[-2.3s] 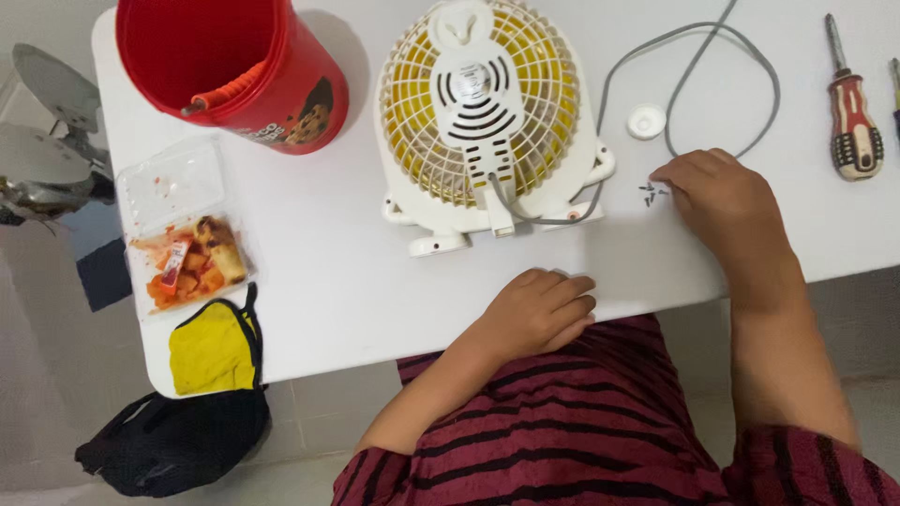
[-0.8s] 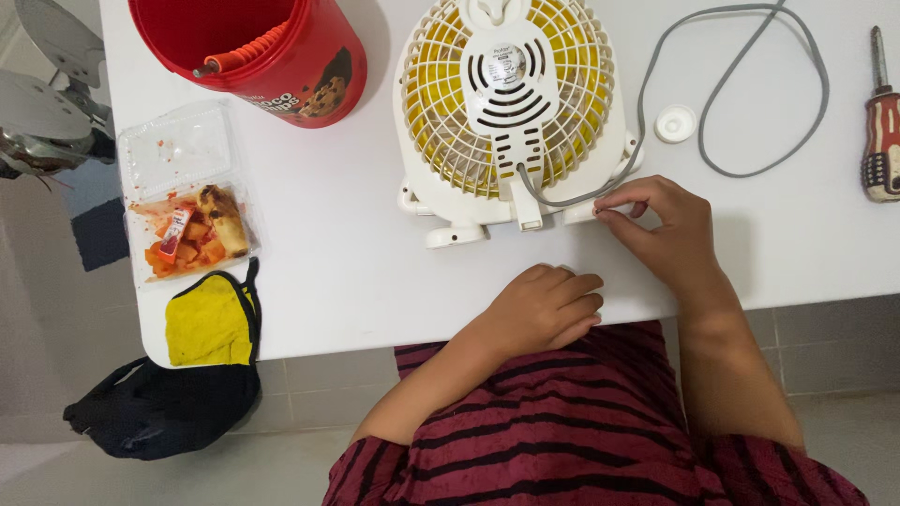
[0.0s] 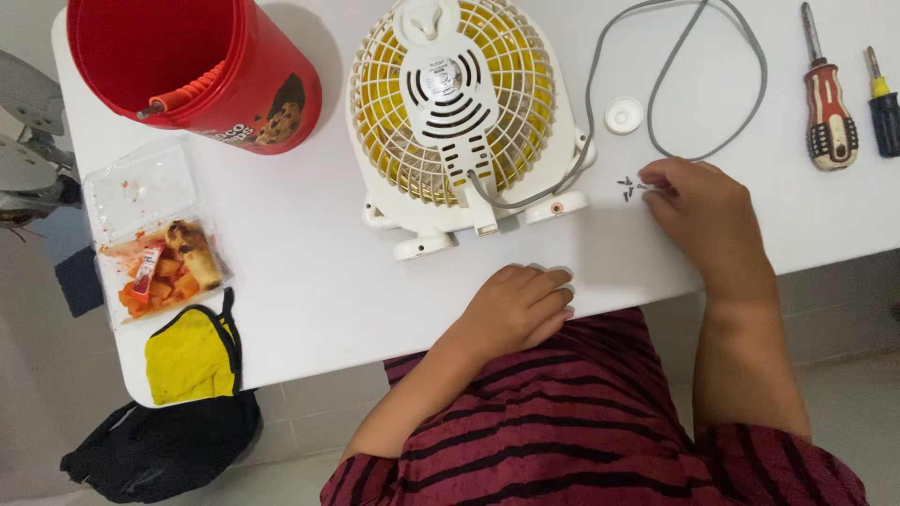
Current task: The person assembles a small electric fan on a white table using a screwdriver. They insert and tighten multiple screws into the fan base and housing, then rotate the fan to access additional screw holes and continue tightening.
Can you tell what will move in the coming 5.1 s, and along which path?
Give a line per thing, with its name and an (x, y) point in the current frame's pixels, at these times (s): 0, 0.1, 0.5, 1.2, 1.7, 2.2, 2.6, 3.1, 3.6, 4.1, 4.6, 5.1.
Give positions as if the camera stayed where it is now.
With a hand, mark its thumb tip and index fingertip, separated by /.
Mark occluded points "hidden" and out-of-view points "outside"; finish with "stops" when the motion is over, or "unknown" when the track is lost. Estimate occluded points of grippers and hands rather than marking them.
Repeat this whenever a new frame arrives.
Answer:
black and yellow screwdriver: (883, 107) (883, 107) (883, 107) (883, 107) (883, 107) (883, 107) (883, 107) (883, 107) (883, 107) (883, 107) (883, 107) outside
small metal screw: (644, 186) (643, 185) (635, 183) (621, 181) hidden hidden hidden hidden hidden (422, 251) stops
left hand: (567, 313)/(564, 298) (567, 312)/(564, 298) (565, 312)/(562, 298) (560, 314)/(561, 299) (419, 286)/(399, 267) (412, 280)/(385, 243) (412, 282)/(383, 243) (414, 285)/(388, 246) (432, 288)/(401, 239) (428, 268)/(412, 237) (425, 265)/(413, 239) (425, 260)/(411, 236)
right hand: (645, 192)/(648, 169) (644, 188)/(645, 175) (647, 183)/(646, 175) (636, 191)/(631, 179) (535, 264)/(542, 244) (400, 265)/(368, 249) (409, 262)/(374, 247) (408, 285)/(390, 270) (621, 240)/(641, 236) (632, 245)/(639, 244) (784, 147)/(839, 109) (886, 141)/outside

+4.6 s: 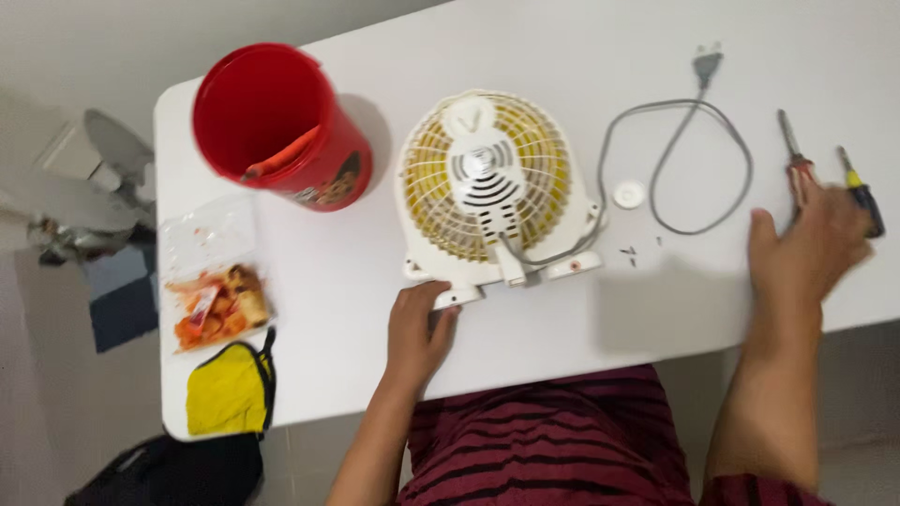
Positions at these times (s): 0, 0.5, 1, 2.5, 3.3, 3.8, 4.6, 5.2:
black and yellow screwdriver: (859, 194) (852, 183) (815, 229) hidden (574, 260) (571, 259) (576, 257) (565, 263)
right hand: (765, 221)/(806, 192) (853, 219)/(879, 196) (865, 230)/(845, 221) (569, 261)/(574, 251) (592, 254)/(586, 245) (597, 252)/(596, 246) (580, 263)/(601, 251) (582, 266)/(596, 254)

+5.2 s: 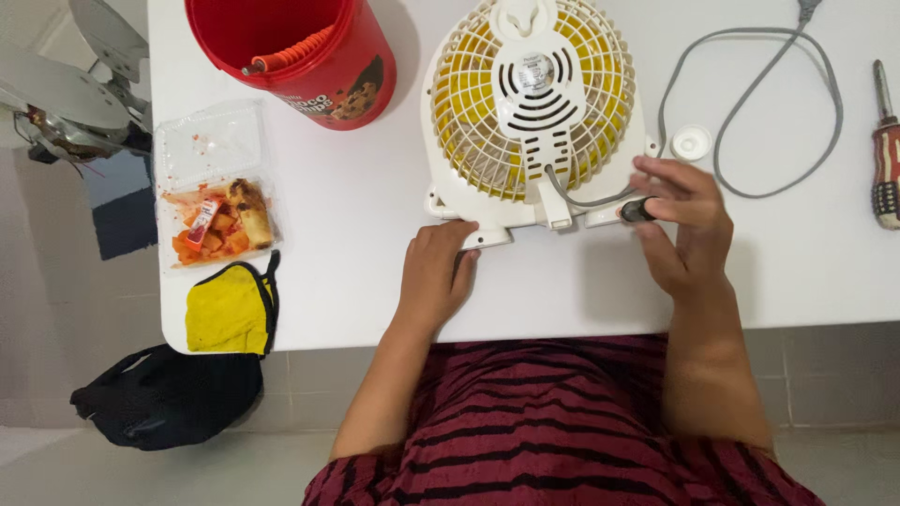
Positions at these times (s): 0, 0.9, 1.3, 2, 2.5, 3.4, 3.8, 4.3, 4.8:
right hand: (635, 218)/(657, 205) (641, 216)/(667, 206) (638, 215)/(657, 210) (647, 218)/(662, 207) (639, 218)/(653, 211) (646, 216)/(662, 212) (641, 223)/(662, 211) (618, 216)/(652, 199) (681, 207)/(669, 202)

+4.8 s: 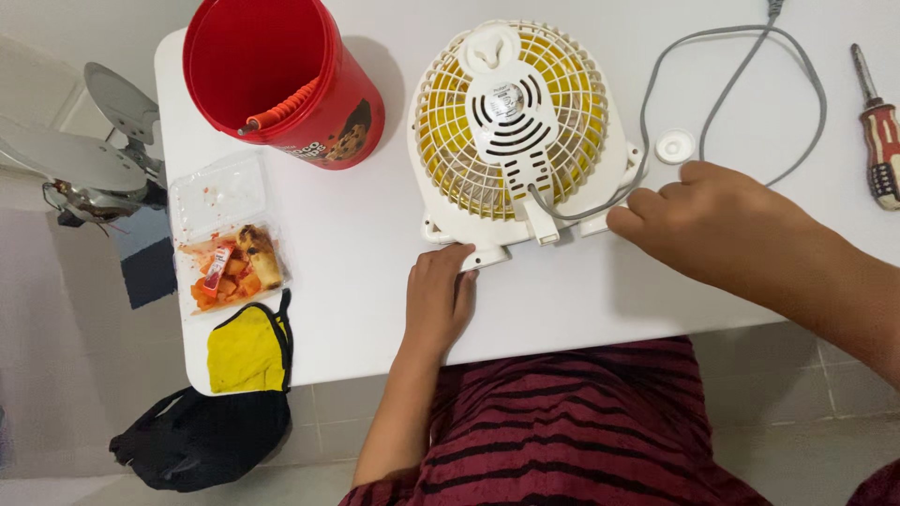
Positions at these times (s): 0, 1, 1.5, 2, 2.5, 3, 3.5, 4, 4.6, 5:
right hand: (670, 211)/(656, 208) (642, 215)/(653, 216) (646, 224)/(650, 222) (646, 204)/(650, 190) (647, 222)/(657, 224) (611, 240)/(596, 199) (602, 206)/(631, 223) (637, 178)/(624, 218) (596, 224)/(624, 245) (616, 198)/(623, 236)

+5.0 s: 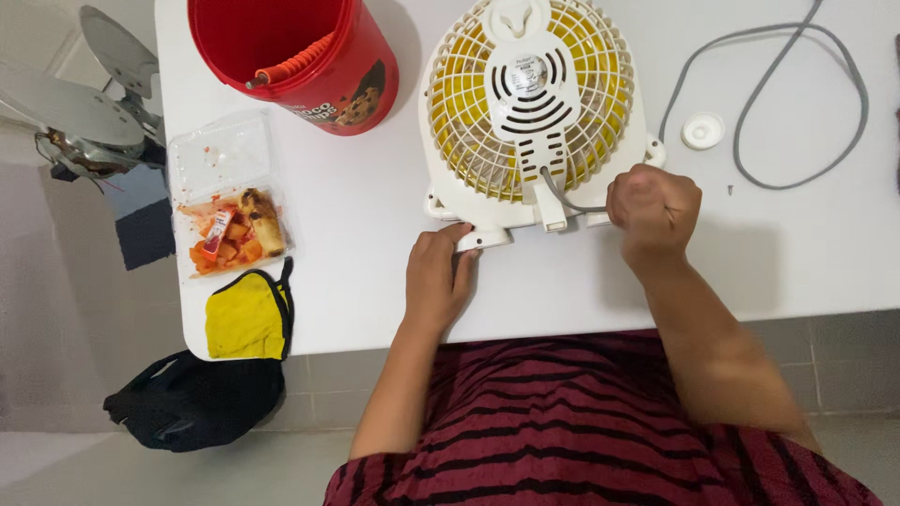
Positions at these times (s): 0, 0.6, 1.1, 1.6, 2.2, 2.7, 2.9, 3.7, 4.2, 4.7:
black and yellow screwdriver: (651, 203) (650, 197) hidden hidden (659, 178) (656, 172) (655, 180) (655, 206) (742, 190) (722, 204)
left hand: (474, 252)/(467, 228) (473, 255)/(465, 232) (474, 255)/(467, 232) (472, 253)/(465, 230) (480, 253)/(471, 231) (487, 260)/(479, 234) (489, 261)/(481, 236) (627, 279)/(619, 214) (604, 257)/(616, 209) (549, 305)/(547, 272)
right hand: (639, 175)/(641, 217) (611, 241)/(627, 225) (615, 215)/(657, 212) (636, 187)/(648, 222) (613, 200)/(629, 179) (614, 162)/(643, 128) (605, 165)/(641, 125) (631, 226)/(647, 192) (733, 195)/(743, 172) (753, 194)/(781, 160)

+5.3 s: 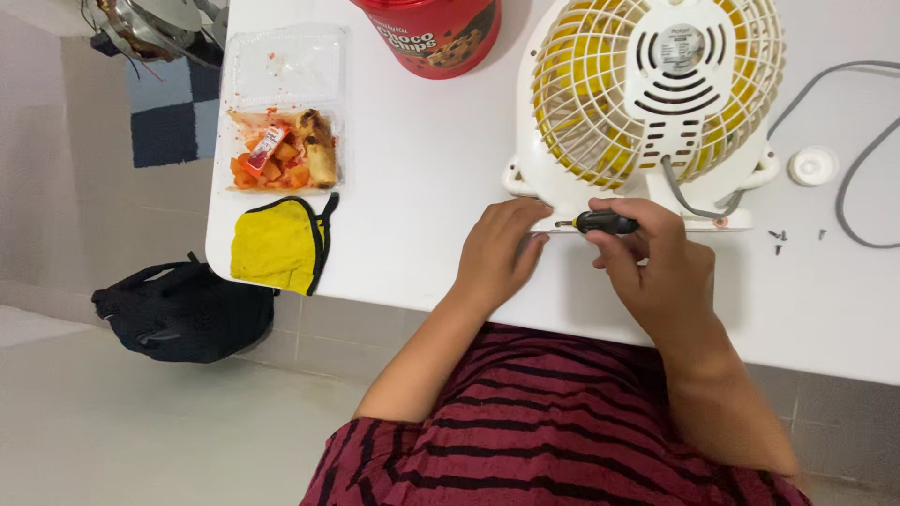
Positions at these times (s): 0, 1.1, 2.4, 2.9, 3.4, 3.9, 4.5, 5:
black and yellow screwdriver: (599, 222) (574, 214) (568, 222) stops
left hand: (544, 238)/(545, 208) (544, 233)/(548, 204) (559, 231)/(556, 204) (572, 233)/(561, 205) stops
right hand: (596, 232)/(624, 202) (556, 236)/(581, 205) (547, 243)/(567, 203) (548, 245)/(581, 205) (556, 243)/(581, 211) (559, 244)/(584, 211) (559, 249)/(575, 215) (556, 245)/(575, 211)

